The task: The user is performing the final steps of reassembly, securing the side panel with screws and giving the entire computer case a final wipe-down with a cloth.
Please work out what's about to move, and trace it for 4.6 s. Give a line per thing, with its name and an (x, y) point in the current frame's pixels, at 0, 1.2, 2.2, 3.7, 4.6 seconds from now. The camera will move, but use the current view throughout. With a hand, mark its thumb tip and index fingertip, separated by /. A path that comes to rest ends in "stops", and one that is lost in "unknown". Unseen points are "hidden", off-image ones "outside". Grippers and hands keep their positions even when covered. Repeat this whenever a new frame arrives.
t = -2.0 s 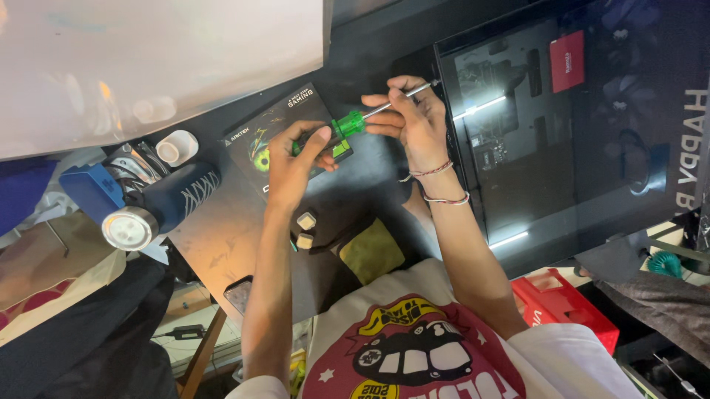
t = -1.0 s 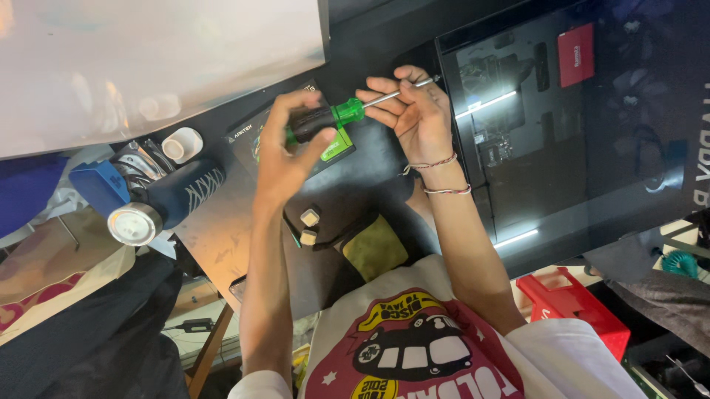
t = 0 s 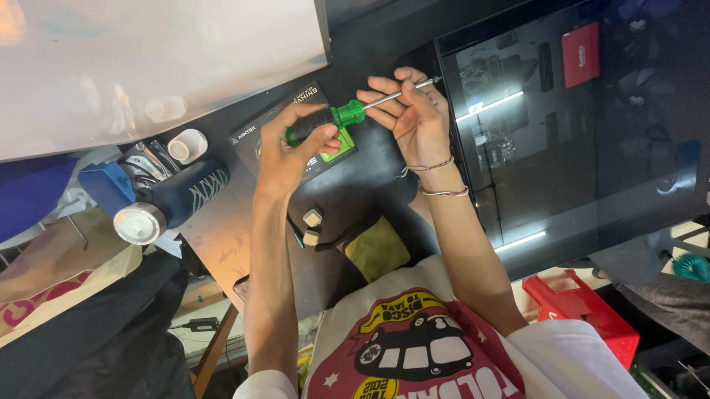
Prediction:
green-handled screwdriver: (351, 113) (389, 255) (395, 244) (395, 244) (374, 215)
left hand: (335, 132)/(329, 118) (383, 274)/(377, 259) (393, 268)/(375, 252) (379, 263)/(371, 246) (355, 239)/(347, 226)
right hand: (407, 90)/(397, 83) (417, 236)/(414, 232) (426, 227)/(416, 230) (416, 233)/(407, 241) (392, 201)/(389, 210)

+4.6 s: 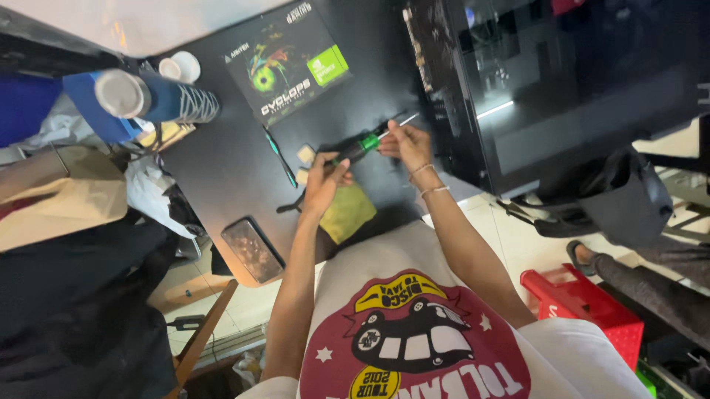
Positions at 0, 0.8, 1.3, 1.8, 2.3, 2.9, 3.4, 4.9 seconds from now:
green-handled screwdriver: (369, 142) (357, 41) (341, 37) (336, 27) stops
black and green graphics card box: (286, 64) (296, 76) (341, 119) stops
left hand: (350, 165)/(342, 158) (334, 106)/(312, 53) (314, 59)/(284, 49) (311, 27)/(308, 30) (313, 27)/(309, 24) (315, 39)/(306, 21) (302, 25)/(302, 34) (310, 26)/(300, 33)
right hand: (387, 123)/(384, 138) (369, 10)/(361, 25) (363, 11)/(354, 24) (360, 2)/(351, 20) (363, 5)/(353, 22) (359, 2)/(355, 21) stops

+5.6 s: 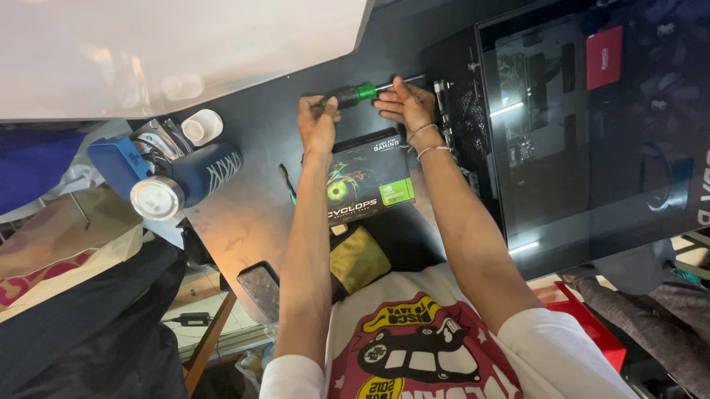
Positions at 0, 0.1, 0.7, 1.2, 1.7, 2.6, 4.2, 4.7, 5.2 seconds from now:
green-handled screwdriver: (366, 91) (366, 90) (366, 91) (361, 99) (364, 147) (363, 188) stops
left hand: (336, 96)/(327, 95) (336, 95)/(328, 96) (336, 89)/(321, 95) (336, 100)/(325, 108) (357, 202)/(342, 196) (372, 277)/(374, 264) outside outside outside
right hand: (394, 74)/(385, 87) (395, 73)/(385, 88) (394, 73)/(385, 87) (385, 79)/(379, 94) (365, 149)/(371, 133) (382, 238)/(389, 227) unknown

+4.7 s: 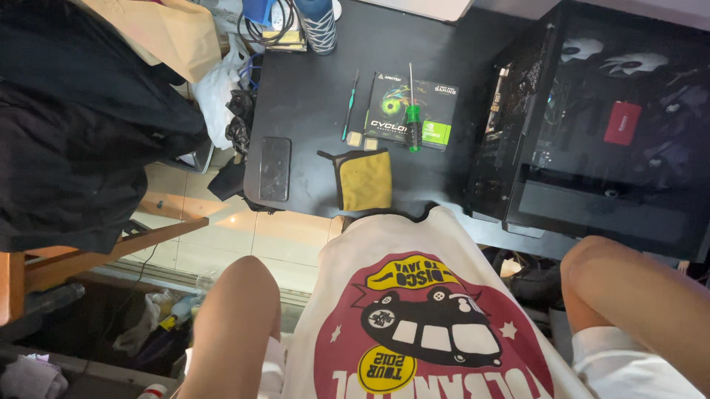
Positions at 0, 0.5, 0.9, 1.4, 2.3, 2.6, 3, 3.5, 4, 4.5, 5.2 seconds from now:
small square CPU in clear case: (371, 144) (371, 144) (371, 144) (371, 144) (366, 149) (354, 151) (343, 141) (358, 140) (363, 118) (363, 117) (345, 144)
small square CPU in clear case: (354, 139) (354, 139) (354, 139) (354, 139) (344, 146) (326, 150) (318, 148) hidden hidden hidden (315, 147)
left hand: (350, 154)/(361, 158) (341, 122)/(356, 140) (402, 165)/(405, 169) (376, 177)/(379, 168) (346, 154)/(338, 137) (333, 157)/(324, 136) (324, 153)/(317, 131) (331, 114)/(331, 113) (327, 104)/(327, 98) (350, 124)/(338, 91) (309, 161)/(307, 160)

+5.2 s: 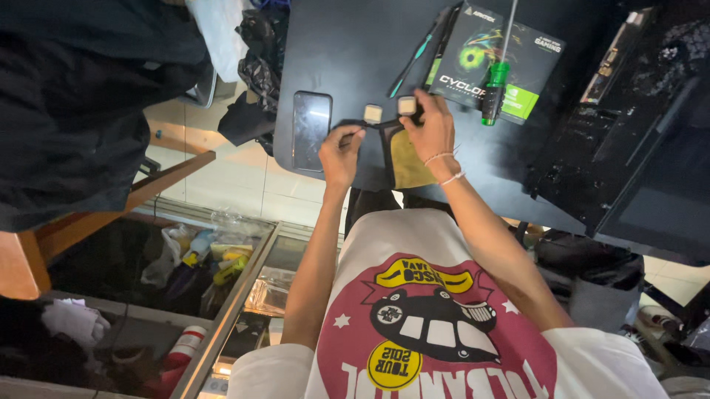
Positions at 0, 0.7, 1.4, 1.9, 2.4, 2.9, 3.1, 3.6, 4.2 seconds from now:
small square CPU in clear case: (407, 105) (378, 113) (425, 95) (467, 89) (494, 83) (494, 86) (493, 80) (503, 72) (492, 79)
small square CPU in clear case: (373, 113) (390, 108) (411, 103) hidden hidden hidden hidden hidden hidden
left hand: (365, 132)/(361, 130) (373, 121)/(370, 118) (418, 121)/(414, 90) (452, 111)/(468, 104) (477, 101)/(496, 101) (486, 81)/(507, 75) (488, 74)/(503, 59) (499, 88)/(500, 77) (482, 90)/(484, 64)
right hand: (403, 123)/(417, 95) (374, 128)/(383, 105) (419, 122)/(429, 85) (455, 113)/(465, 80) (473, 103)/(488, 77) (464, 102)/(483, 75) (474, 105)/(487, 76) (479, 98)/(493, 72) (480, 92)/(489, 71)

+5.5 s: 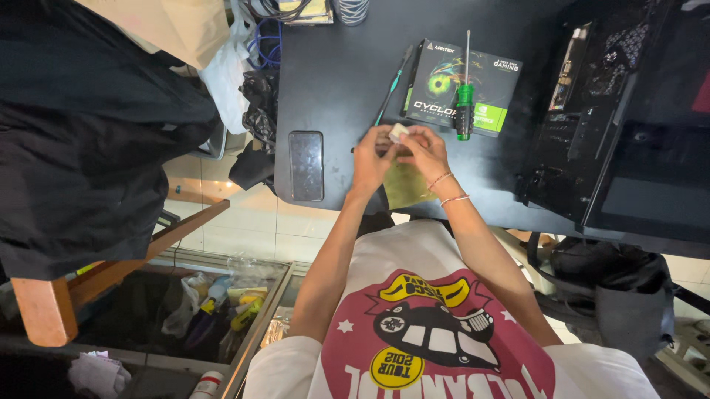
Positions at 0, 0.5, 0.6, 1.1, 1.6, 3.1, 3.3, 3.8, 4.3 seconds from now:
yellow and grey cloth: (406, 181) (406, 181) (406, 181) (406, 181) (406, 181) outside outside outside (590, 167)
small square CPU in clear case: (398, 133) (402, 139) (404, 139) (460, 123) (465, 99) (532, 117) stops
small square CPU in clear case: hidden (388, 133) (388, 133) (420, 112) (434, 95) stops
left hand: (403, 149)/(395, 128) (389, 148)/(384, 128) (391, 148)/(386, 124) (431, 122)/(430, 100) (426, 141)/(420, 114) outside outside (643, 164)/(618, 150) (609, 174)/(570, 163)
right hand: (395, 138)/(403, 132) (398, 140)/(407, 134) (402, 139)/(411, 135) (461, 127)/(468, 118) (470, 107)/(482, 90) outside outside outside (638, 196)/(661, 166)

